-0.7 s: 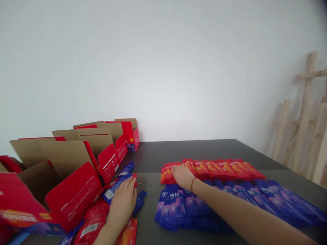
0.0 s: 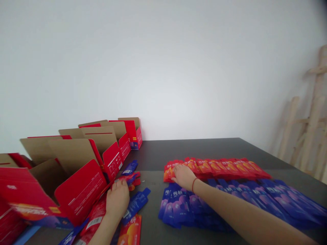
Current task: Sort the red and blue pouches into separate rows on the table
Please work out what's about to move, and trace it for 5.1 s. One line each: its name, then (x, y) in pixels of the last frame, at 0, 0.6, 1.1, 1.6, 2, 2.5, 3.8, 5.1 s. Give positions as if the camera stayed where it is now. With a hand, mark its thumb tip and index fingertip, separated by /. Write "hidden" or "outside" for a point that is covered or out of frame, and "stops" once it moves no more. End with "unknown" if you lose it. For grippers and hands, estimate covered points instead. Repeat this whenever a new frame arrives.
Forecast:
blue pouch: (126, 180) (161, 194) (155, 207) (158, 220) (166, 201) (180, 163) (178, 207) (181, 193)
left hand: (123, 187)/(125, 185) (165, 193)/(167, 192) (159, 190)/(161, 191) (159, 193)/(161, 191) (158, 193)/(163, 188) (157, 192)/(160, 185) (171, 225)/(173, 201) (186, 222)/(194, 213)
right hand: (172, 179)/(174, 172) (158, 213)/(154, 205) (164, 222)/(160, 209) (159, 227)/(150, 214) (176, 203)/(165, 194) (184, 165)/(179, 159) (184, 215)/(179, 196) (206, 212)/(203, 193)

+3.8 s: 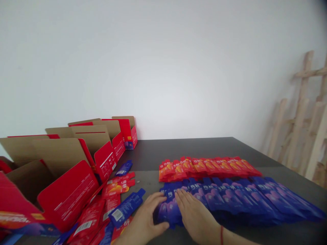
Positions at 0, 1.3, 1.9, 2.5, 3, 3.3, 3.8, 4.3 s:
blue pouch: (173, 207) (176, 193) (175, 191) (174, 201) hidden hidden hidden hidden
blue pouch: (126, 208) (126, 208) (126, 208) (131, 191) (134, 182) (137, 185) (136, 200) (154, 211)
left hand: (166, 226)/(168, 201) (181, 222)/(188, 212) (186, 232)/(191, 203) (148, 197)/(150, 190) (131, 187)/(136, 184) (138, 178)/(142, 171) (148, 185)/(148, 174) (141, 179)/(142, 175)
right hand: (179, 215)/(174, 196) (201, 212)/(198, 193) (204, 219)/(197, 197) (180, 222)/(173, 199) (143, 226)/(142, 198) (135, 207)/(131, 189) (137, 216)/(132, 202) (157, 205)/(150, 198)

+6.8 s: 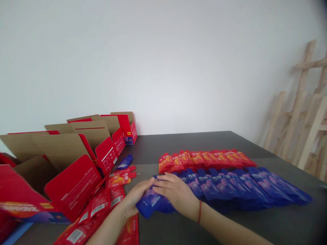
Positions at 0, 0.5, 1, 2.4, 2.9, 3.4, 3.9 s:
blue pouch: (155, 195) (159, 195) (164, 195) stops
blue pouch: (150, 199) (163, 187) (153, 196) (151, 194) stops
blue pouch: (125, 163) (125, 163) (125, 163) (128, 159) (145, 156) (184, 189) (179, 207)
left hand: (156, 179)/(161, 185) (163, 184)/(165, 181) (156, 180)/(157, 175) (132, 164)/(130, 164) (141, 159)/(143, 157) (187, 194)/(184, 189) (183, 192)/(181, 200)
right hand: (160, 193)/(152, 190) (159, 222)/(149, 212) (179, 199)/(169, 191) (176, 209)/(170, 195) (184, 202)/(173, 189) (185, 192)/(183, 179) (184, 222)/(175, 203)

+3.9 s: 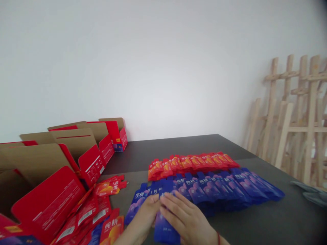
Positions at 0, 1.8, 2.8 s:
blue pouch: (166, 215) (138, 206) (138, 206)
right hand: (170, 231)/(161, 211) (178, 214)/(170, 200) (184, 215)/(169, 199)

